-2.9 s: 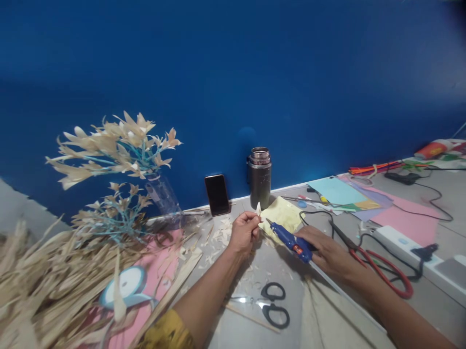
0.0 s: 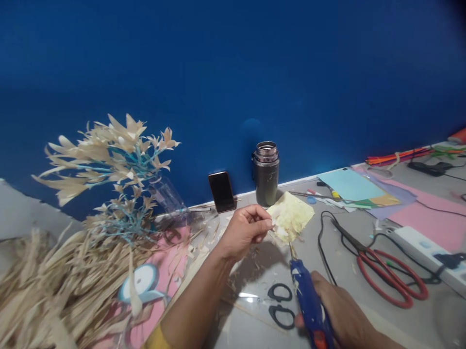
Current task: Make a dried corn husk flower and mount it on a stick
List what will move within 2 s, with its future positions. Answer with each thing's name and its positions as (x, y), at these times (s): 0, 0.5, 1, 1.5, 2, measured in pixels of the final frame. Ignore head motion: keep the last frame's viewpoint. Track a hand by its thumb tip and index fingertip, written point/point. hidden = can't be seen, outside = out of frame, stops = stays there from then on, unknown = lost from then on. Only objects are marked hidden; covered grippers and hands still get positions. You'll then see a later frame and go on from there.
small corn husk flower piece: (275, 228) (281, 234) (281, 236) stops
left hand: (280, 222)/(268, 223) (285, 232)/(273, 231) (284, 234)/(273, 234) (284, 235)/(273, 234) (288, 237)/(275, 235)
right hand: (297, 315)/(300, 303) (297, 321)/(301, 308) (301, 323)/(302, 312) (299, 323)/(304, 316) (295, 324)/(303, 318)

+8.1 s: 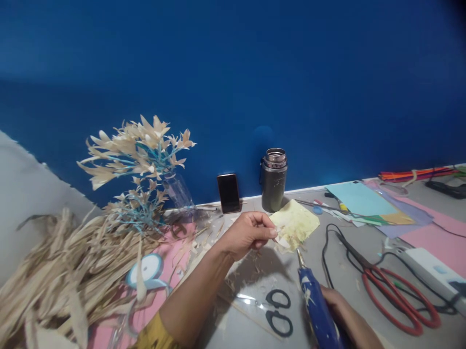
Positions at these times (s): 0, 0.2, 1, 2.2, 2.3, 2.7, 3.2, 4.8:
blue hot glue gun: (316, 306) (321, 295) (338, 252) (311, 278) (310, 278) (309, 277) (311, 279) (322, 290)
small corn husk flower piece: (281, 238) (281, 234) (299, 267) hidden hidden hidden hidden (264, 219)
left hand: (283, 235)/(270, 233) (285, 231)/(273, 231) (303, 255)/(291, 260) (301, 262)/(288, 269) (301, 262)/(288, 269) (301, 262)/(288, 270) (301, 265)/(289, 272) (268, 227)/(261, 231)

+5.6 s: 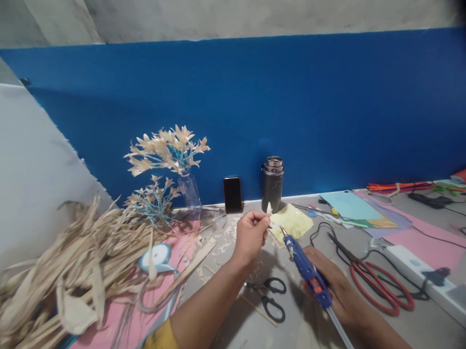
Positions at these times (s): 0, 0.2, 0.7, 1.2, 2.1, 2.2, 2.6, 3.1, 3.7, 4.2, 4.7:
blue hot glue gun: (304, 266) (298, 264) (300, 262) (299, 258) (299, 256) (299, 256) (302, 259) stops
small corn husk flower piece: (269, 211) (270, 212) (267, 210) (266, 211) (262, 207) (264, 209) (282, 225) (292, 238) (288, 228) stops
left hand: (273, 216)/(266, 222) (275, 218)/(268, 223) (272, 215)/(266, 222) (271, 215)/(266, 222) (271, 213)/(261, 217) (272, 213)/(262, 218) (281, 226)/(278, 227) (284, 238)/(289, 242) (289, 230)/(279, 233) (282, 231)/(280, 231) (281, 231)/(280, 231)
right hand: (306, 280)/(299, 278) (304, 279)/(296, 277) (305, 273)/(299, 271) (305, 269)/(294, 261) unknown

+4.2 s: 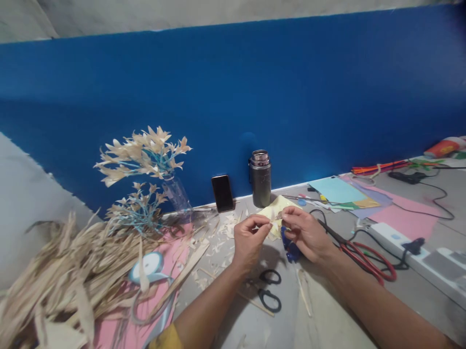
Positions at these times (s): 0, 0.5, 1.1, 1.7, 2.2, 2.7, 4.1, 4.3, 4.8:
small corn husk flower piece: (276, 221) (275, 219) (275, 224) (274, 222) (272, 227) (273, 223) (265, 222) (267, 223) (266, 226)
left hand: (270, 224)/(270, 225) (270, 224)/(269, 225) (272, 227)/(271, 228) (270, 229)/(268, 229) (266, 227)/(266, 227) (269, 225)/(269, 227) (260, 224)/(262, 229) stops
right hand: (280, 215)/(285, 217) (279, 213)/(283, 216) (277, 215)/(281, 219) (276, 218)/(276, 218) (269, 224)/(274, 229) (270, 222)/(271, 228) (267, 232)/(262, 222) (269, 227)/(266, 224) (268, 229)/(263, 221)

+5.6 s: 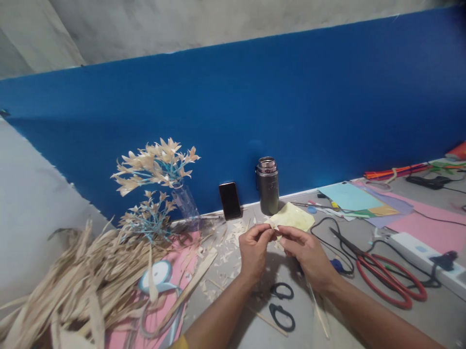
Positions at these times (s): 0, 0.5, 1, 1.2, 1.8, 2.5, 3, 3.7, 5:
small corn husk flower piece: (275, 227) (275, 231) (273, 237) (274, 239) (256, 239) (254, 271) (262, 271) (265, 275) (266, 281)
left hand: (273, 230)/(274, 229) (272, 231)/(274, 233) (270, 228)/(270, 232) (270, 229)/(270, 233) (262, 248)/(255, 252) (253, 275)/(251, 278) (261, 275)/(261, 281) (265, 284)/(265, 288) (265, 291)/(267, 296)
right hand: (279, 239)/(274, 229) (277, 240)/(270, 232) (276, 245)/(268, 229) (280, 236)/(275, 226) (284, 233)/(280, 240) (263, 277)/(263, 272) (261, 277)/(266, 279) (266, 283)/(270, 288) (270, 284)/(273, 290)

